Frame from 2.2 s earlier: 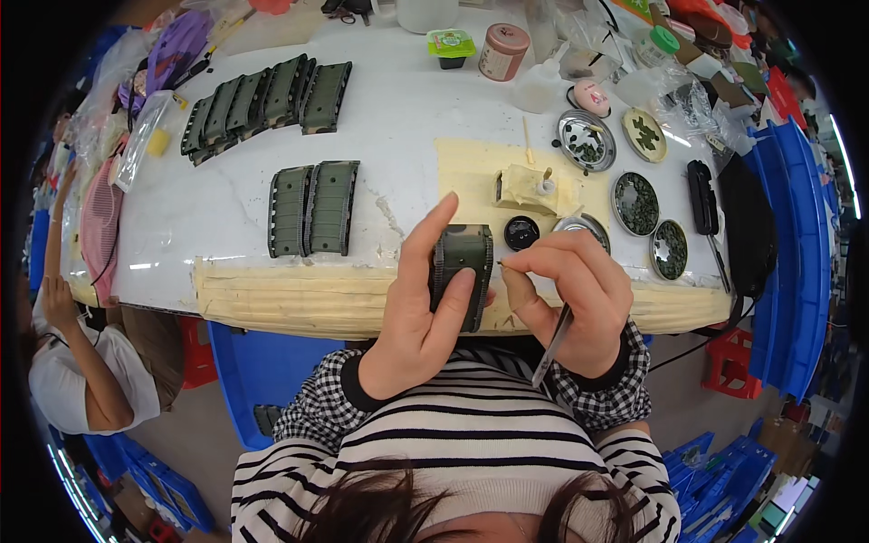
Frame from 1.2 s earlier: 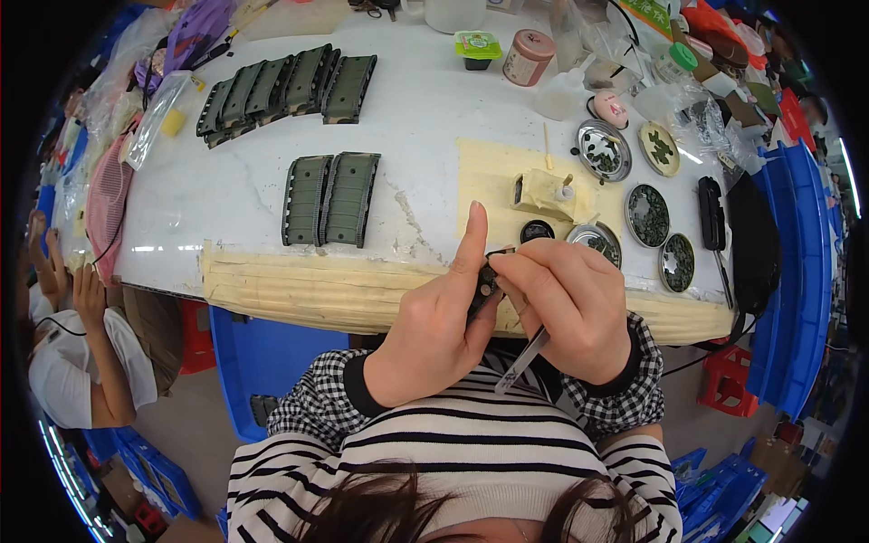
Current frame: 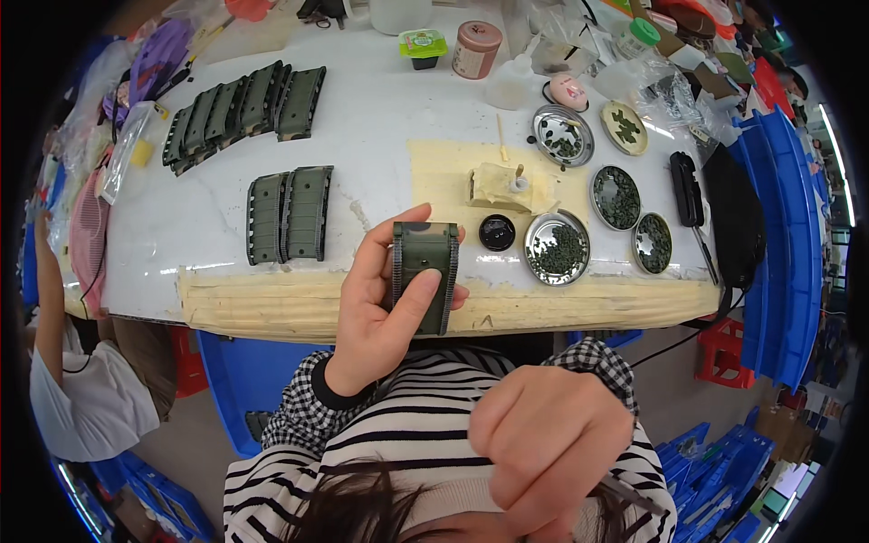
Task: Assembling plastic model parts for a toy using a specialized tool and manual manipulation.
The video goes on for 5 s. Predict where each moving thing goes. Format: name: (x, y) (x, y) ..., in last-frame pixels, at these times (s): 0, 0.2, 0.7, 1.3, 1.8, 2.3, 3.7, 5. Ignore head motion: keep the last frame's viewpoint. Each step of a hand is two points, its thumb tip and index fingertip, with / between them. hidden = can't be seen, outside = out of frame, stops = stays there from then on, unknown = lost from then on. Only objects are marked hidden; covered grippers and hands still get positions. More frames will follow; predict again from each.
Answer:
green camouflage toy tank chassis: (424, 276) (439, 270) (439, 282) (429, 289) (439, 300) (439, 301) (434, 278) (218, 228)
metal tweezers: (627, 494) (588, 456) (501, 369) (549, 216) (609, 261) (604, 261) (589, 282) (629, 243)
thin wooden applicator stick: (519, 174) (519, 174) (519, 174) (524, 172) (512, 225) (507, 223) (489, 222) (525, 171)
left hand: (432, 275)/(422, 210) (443, 279)/(437, 217) (455, 293)/(455, 233) (410, 242)/(466, 223) (425, 248)/(486, 235) (425, 248)/(490, 237) (463, 289)/(425, 194) (234, 222)/(200, 210)
right hand: (524, 528)/(519, 508) (496, 341)/(497, 301) (462, 300)/(456, 249) (537, 179)/(541, 168) (534, 217)/(521, 206) (528, 217)/(517, 206) (516, 224)/(510, 215) (592, 199)/(592, 196)

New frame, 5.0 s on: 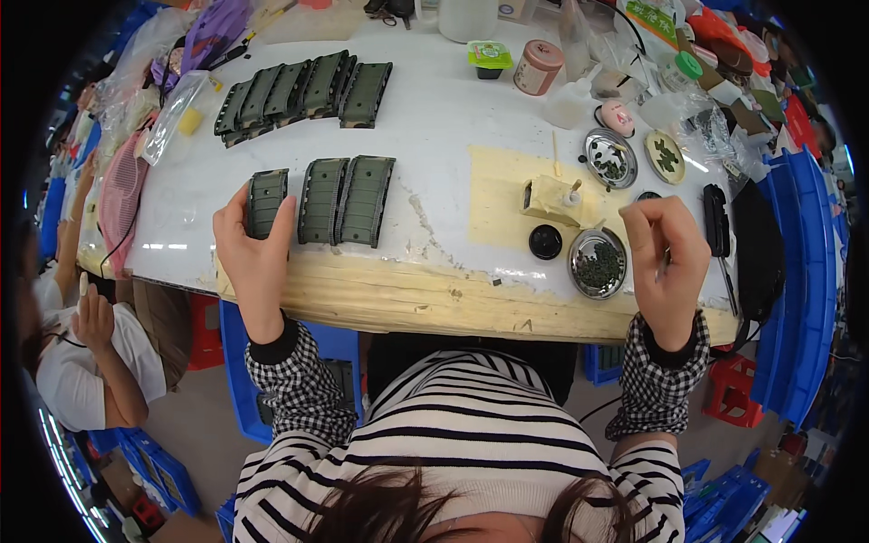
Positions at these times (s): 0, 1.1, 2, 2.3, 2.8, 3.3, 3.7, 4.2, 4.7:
green camouflage toy tank chassis: (365, 95) (365, 95) (365, 95) (365, 95) (365, 95) (365, 95) (372, 87) (399, 70) (413, 225)
metal tweezers: (664, 262) (664, 255) (663, 250) (663, 274) (632, 282) (653, 281) (676, 265) (708, 241) (741, 212)
translucent squeeze glue bottle: (570, 105) (658, 209) (673, 206) (662, 226) (635, 238) (647, 241) (632, 205) (571, 100) (569, 101)
left hand: (285, 200)/(249, 184) (396, 211)/(357, 159) (396, 210)/(370, 164) unknown
right hand: (634, 219)/(635, 215) (672, 232)/(661, 190) (691, 222)/(669, 182) (676, 241)/(661, 203) (655, 250)/(637, 218) (652, 259)/(639, 221) (627, 221)/(631, 186) (568, 112)/(575, 87) (708, 164)/(689, 152)

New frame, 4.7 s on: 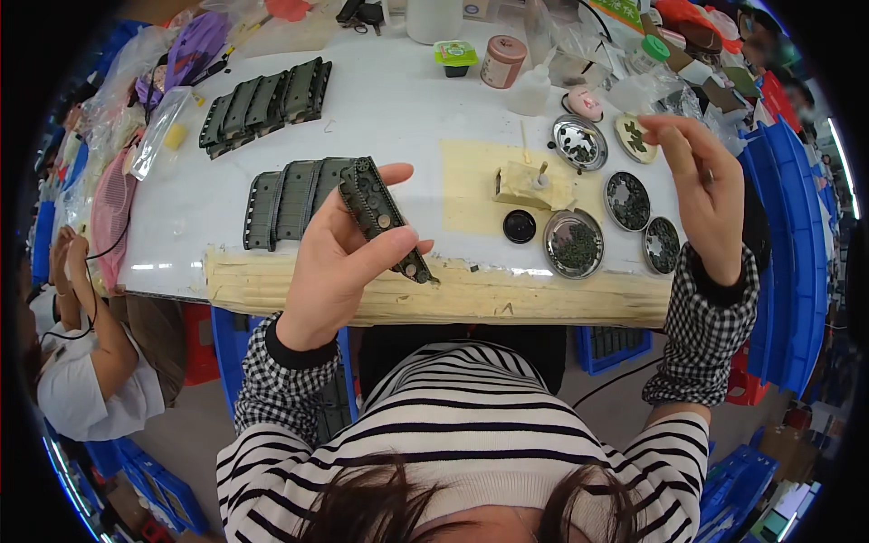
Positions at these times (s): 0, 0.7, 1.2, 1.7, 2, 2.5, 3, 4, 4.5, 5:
green camouflage toy tank chassis: (383, 217) (477, 246) (445, 243) (449, 242) (455, 240) (458, 244) (495, 247) (501, 265) (498, 262) (435, 234)
metal tweezers: (706, 174) (557, 350) (643, 271) (613, 246) (613, 248) (612, 247) (610, 269) (597, 272) (591, 273) (592, 244)
left hand: (405, 234)/(400, 172) (486, 244)/(489, 207) (450, 240)/(454, 208) (451, 232)/(413, 175) (446, 235)/(449, 210) (449, 236)/(458, 240) (505, 242)/(515, 245) (477, 224)/(494, 258) (478, 229)/(499, 257) (449, 245)/(433, 193)
right hand: (666, 131)/(647, 123) (511, 334)/(548, 257) (644, 246)/(612, 244) (579, 243)/(578, 235) (575, 243)/(577, 235) (576, 239)/(578, 233) (547, 267)/(548, 246) unknown

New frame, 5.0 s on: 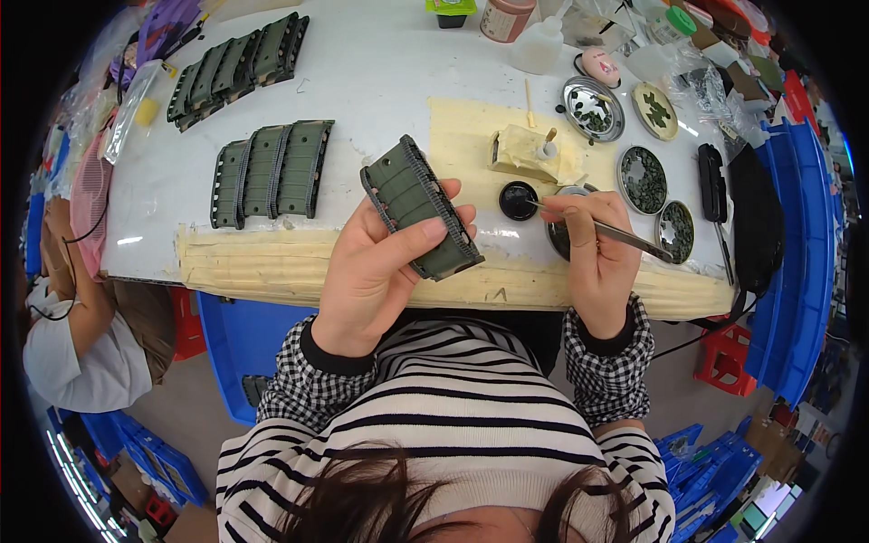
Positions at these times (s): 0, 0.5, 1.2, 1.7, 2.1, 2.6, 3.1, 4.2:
green camouflage toy tank chassis: (421, 209) (410, 220) (416, 210) (415, 209) (432, 217) stops
metal tweezers: (604, 229) (592, 226) (588, 226) (602, 236) (597, 265) (599, 268) (595, 282) (591, 297)
left hand: (435, 224)/(420, 159) (419, 216)/(413, 175) (404, 198)/(420, 171) (405, 195)/(421, 171) (422, 201)/(440, 176) (424, 202)/(441, 177) stops
right hand: (564, 211)/(553, 202) (552, 206)/(543, 200) (545, 208)/(538, 201) (560, 215)/(547, 208) (552, 249)/(525, 228) (552, 250)/(528, 230) (548, 264)/(527, 245) (543, 275)/(528, 255)

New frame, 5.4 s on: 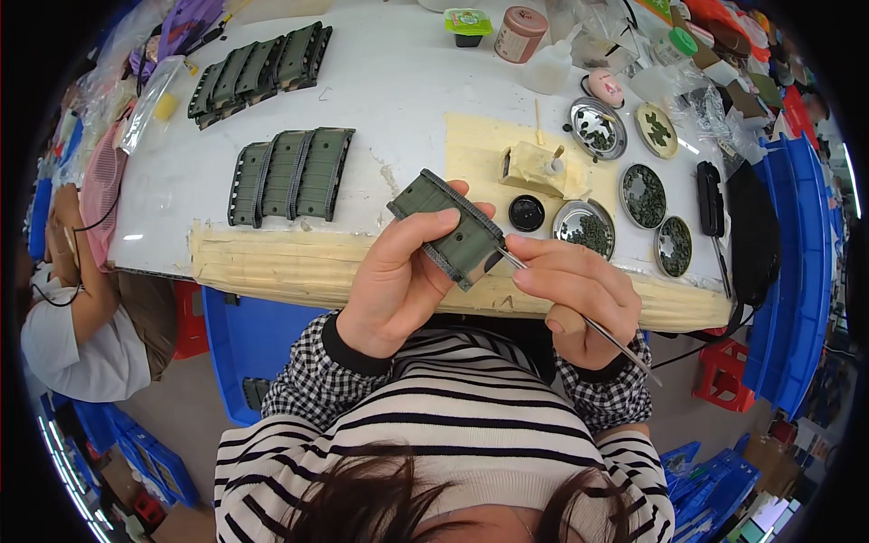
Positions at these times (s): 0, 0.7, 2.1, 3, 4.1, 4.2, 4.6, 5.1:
green camouflage toy tank chassis: (448, 228) (449, 230) (450, 205) (449, 207) (452, 212) (451, 212) (427, 213) (426, 213)
metal tweezers: (584, 316) (586, 318) (555, 339) (553, 333) (548, 345) (551, 342) (603, 299) (596, 297)
left hand: (444, 212)/(464, 186) (443, 215)/(466, 189) (366, 160)/(441, 183) (369, 166)/(443, 182) (376, 172)/(445, 188) (363, 177)/(451, 181) (350, 195)/(407, 134) (376, 204)/(397, 136)
right hand: (523, 314)/(520, 269) (521, 316)/(520, 274) (495, 321)/(493, 269) (487, 316)/(492, 255) (492, 310)/(494, 261) (492, 317)/(493, 260) (561, 305)/(536, 243) (541, 284)/(526, 248)

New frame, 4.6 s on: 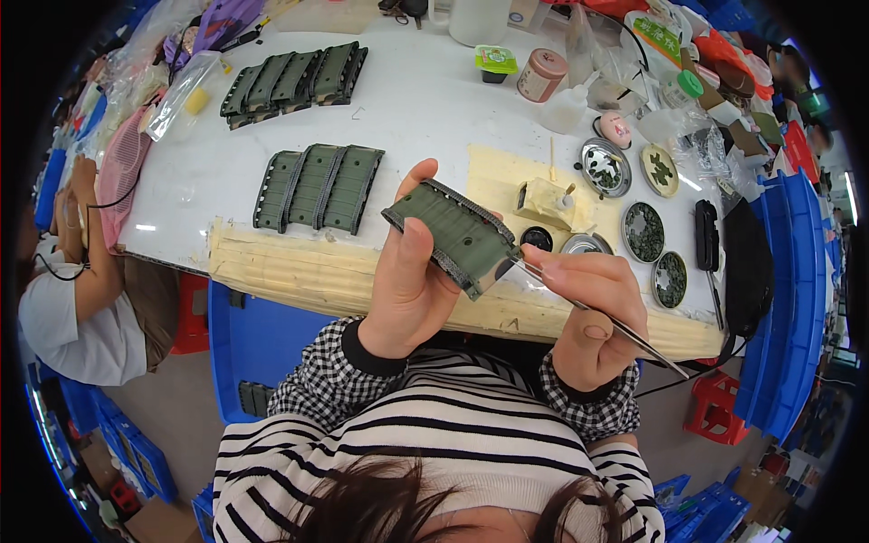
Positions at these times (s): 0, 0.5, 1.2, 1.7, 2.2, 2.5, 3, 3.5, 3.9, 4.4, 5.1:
green camouflage toy tank chassis: (452, 236) (451, 236) (456, 237) (459, 218) (446, 246) (446, 243) (470, 258) (503, 292) (500, 292) (502, 290) (461, 246)
metal tweezers: (604, 318) (597, 318) (598, 319) (624, 317) (650, 296) (622, 283) (634, 290) (602, 297) (564, 370) (556, 372) (615, 275)
left hand: (389, 213)/(437, 162) (411, 223)/(428, 162) (409, 216)/(438, 168) (396, 182)/(480, 198) (420, 217)/(447, 179) (454, 244)/(452, 201) (471, 251)/(479, 235) (499, 260)/(507, 288) (490, 251)/(499, 287) (493, 252)/(503, 289) (467, 248)/(456, 188)
right hand: (568, 322)/(549, 269) (549, 305)/(540, 272) (538, 315)/(537, 277) (624, 336)/(576, 278) (638, 278)/(616, 263) (592, 266)/(591, 260) (604, 270)/(595, 264) (553, 292)/(540, 276) (521, 343)/(517, 306) (520, 341)/(517, 305) (583, 253)/(568, 248)

